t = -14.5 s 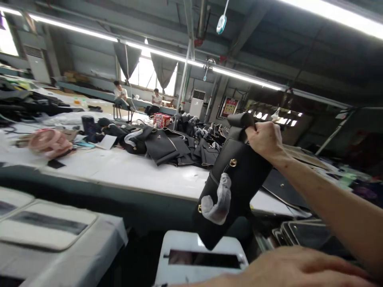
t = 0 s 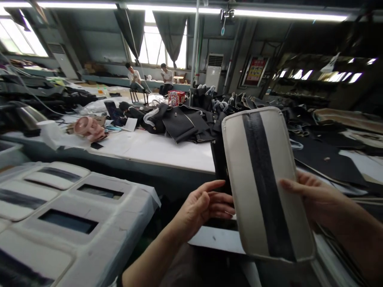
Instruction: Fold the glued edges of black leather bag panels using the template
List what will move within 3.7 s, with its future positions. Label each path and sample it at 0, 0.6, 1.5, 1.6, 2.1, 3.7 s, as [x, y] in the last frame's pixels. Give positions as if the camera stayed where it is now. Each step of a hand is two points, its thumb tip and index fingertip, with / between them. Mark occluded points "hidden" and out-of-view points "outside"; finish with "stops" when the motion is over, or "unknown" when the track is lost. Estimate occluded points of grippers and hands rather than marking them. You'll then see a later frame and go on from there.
white slotted template: [220, 238] [227, 235] [220, 247] [216, 251] hidden hidden
black leather bag body with cream edge: [212, 265] [214, 267] [204, 267] [203, 267] [202, 262] [195, 262]
cream base panel with black stripe: [266, 185] [256, 188] [238, 218] [236, 221] [228, 220] [232, 222]
left hand: [203, 192]/[221, 183] [187, 210]/[191, 214] [189, 209]/[195, 214] [189, 209]/[195, 214] [188, 208]/[196, 214] [187, 208]/[197, 212]
right hand: [284, 182]/[274, 178] [274, 188]/[266, 190] [244, 211]/[243, 214] [239, 213]/[237, 216] [230, 210]/[221, 199] [196, 227]/[191, 212]

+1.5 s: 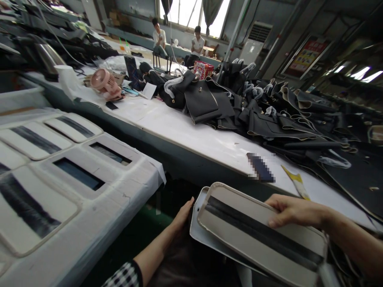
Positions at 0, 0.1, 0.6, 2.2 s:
black leather bag body with cream edge: [200, 259] [199, 259] [199, 253] [193, 251]
cream base panel with black stripe: [260, 233] [254, 233] [240, 226] [246, 231]
right hand: [273, 230]/[268, 230] [262, 227]/[255, 227] [246, 216]/[237, 200] [202, 221]/[199, 203]

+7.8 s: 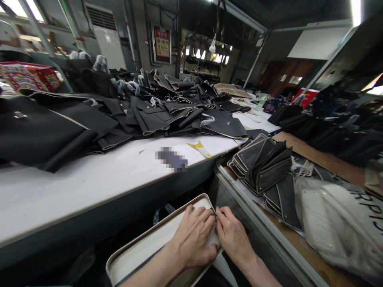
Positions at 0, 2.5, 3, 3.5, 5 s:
black leather bag body with cream edge: [171, 214] [163, 205] [162, 205] [158, 225] [144, 240]
cream base panel with black stripe: [165, 254] [201, 210] [202, 209] [201, 218] [167, 255]
left hand: [218, 247]/[217, 228] [184, 203]/[191, 198] [186, 204]/[192, 199] [190, 212]/[194, 201] [131, 247]/[140, 236]

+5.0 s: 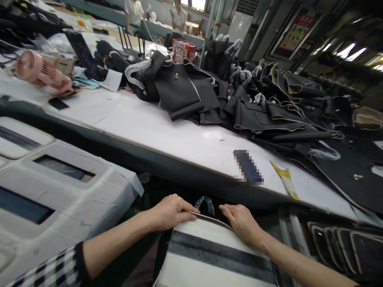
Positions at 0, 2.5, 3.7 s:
black leather bag body with cream edge: [200, 219] [190, 214] outside
cream base panel with black stripe: [215, 257] [218, 257] [230, 271]
left hand: [195, 218]/[201, 215] [188, 206]/[180, 212] [234, 273]/[236, 263]
right hand: [221, 206]/[227, 222] [203, 218]/[194, 210] [258, 242]/[251, 225]

